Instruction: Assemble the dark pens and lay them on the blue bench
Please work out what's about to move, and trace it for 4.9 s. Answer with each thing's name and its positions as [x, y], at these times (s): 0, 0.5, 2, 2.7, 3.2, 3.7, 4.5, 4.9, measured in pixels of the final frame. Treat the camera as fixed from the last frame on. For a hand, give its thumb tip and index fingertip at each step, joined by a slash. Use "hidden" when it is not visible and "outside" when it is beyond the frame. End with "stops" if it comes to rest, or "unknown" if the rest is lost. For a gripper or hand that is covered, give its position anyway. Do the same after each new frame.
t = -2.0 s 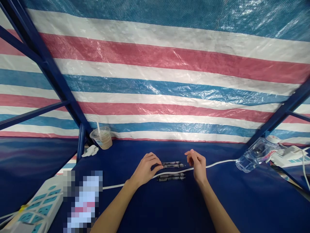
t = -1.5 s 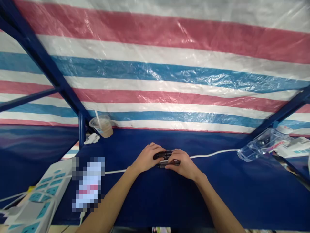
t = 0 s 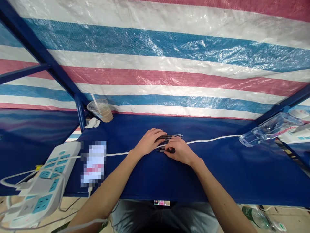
dark pen with clear barrel: [170, 150] [170, 150] [171, 138] stops
left hand: [164, 139]/[167, 135] [163, 135]/[166, 133] [169, 139]/[168, 138] [171, 140]/[167, 138] [170, 140]/[166, 141] [169, 138]/[163, 143] [169, 140]/[167, 138] [168, 140]/[167, 139]
right hand: [165, 151]/[168, 154] [165, 151]/[167, 153] [173, 140]/[172, 139] [173, 139]/[174, 140] [173, 141]/[173, 141] [173, 140]/[173, 142] [171, 141]/[170, 141] [171, 140]/[171, 141]

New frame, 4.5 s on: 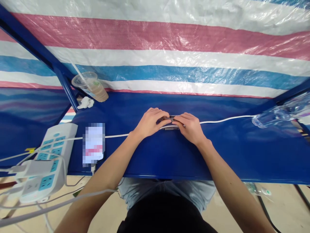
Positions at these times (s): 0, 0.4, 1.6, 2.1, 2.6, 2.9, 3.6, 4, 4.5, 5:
left hand: [171, 121]/[168, 119] [170, 121]/[168, 120] [171, 121]/[170, 116] [171, 121]/[170, 118] [170, 119]/[170, 117] [170, 119]/[168, 119] [169, 117]/[168, 120] [168, 117]/[167, 121] [165, 113]/[165, 114] [168, 115]/[167, 117]
right hand: [173, 122]/[172, 122] [174, 121]/[172, 122] [174, 121]/[172, 121] [174, 121]/[172, 121] [174, 121]/[172, 121] [174, 121]/[172, 121] [174, 122]/[172, 122] [174, 121]/[171, 120] [182, 115]/[179, 116] [176, 118]/[177, 119]

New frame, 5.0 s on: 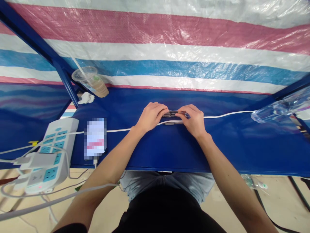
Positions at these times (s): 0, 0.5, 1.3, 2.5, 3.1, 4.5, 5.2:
dark pen with clear barrel: [175, 113] [174, 113] [175, 113] [179, 108] [177, 126] [174, 130] [174, 130]
left hand: [168, 109]/[167, 112] [173, 115]/[173, 114] [171, 112]/[170, 113] [169, 111]/[168, 111] [176, 127]/[174, 128] [168, 112]/[168, 111] [169, 112]/[167, 112]
right hand: [176, 113]/[177, 113] [174, 115]/[173, 115] [176, 113]/[176, 114] [198, 100]/[188, 108] [184, 107]/[184, 110] [174, 112]/[172, 113] [176, 112]/[171, 111]

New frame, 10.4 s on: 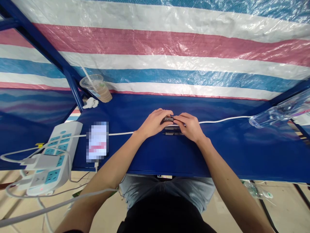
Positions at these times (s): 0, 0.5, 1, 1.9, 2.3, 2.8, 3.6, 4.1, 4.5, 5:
left hand: [172, 121]/[172, 119] [172, 121]/[172, 120] [172, 121]/[172, 119] [172, 121]/[172, 120] [172, 120]/[172, 119] [172, 120]/[170, 118] [172, 120]/[170, 118] [173, 120]/[170, 118] [172, 118]/[169, 119] [169, 115]/[165, 121]

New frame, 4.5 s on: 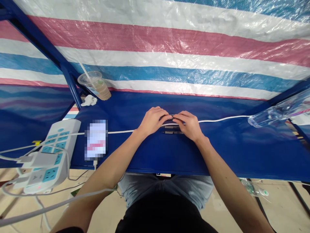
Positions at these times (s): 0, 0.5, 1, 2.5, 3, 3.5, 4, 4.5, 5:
dark pen with clear barrel: [172, 116] [172, 116] [174, 112] [174, 116] [175, 116] [176, 116] [176, 116] [177, 110] [179, 111]
left hand: [172, 117]/[169, 118] [169, 113]/[165, 120] [165, 109]/[162, 115] [170, 116]/[168, 116] [170, 114]/[169, 116] [169, 114]/[167, 120] [169, 114]/[168, 115] [166, 110]/[166, 111] [167, 111]/[167, 112]
right hand: [174, 119]/[171, 119] [175, 118]/[172, 118] [182, 113]/[179, 113] [176, 117]/[176, 117] [176, 116]/[176, 118] [177, 116]/[178, 118] [176, 116]/[179, 117] [202, 102]/[183, 113] [209, 100]/[187, 112]

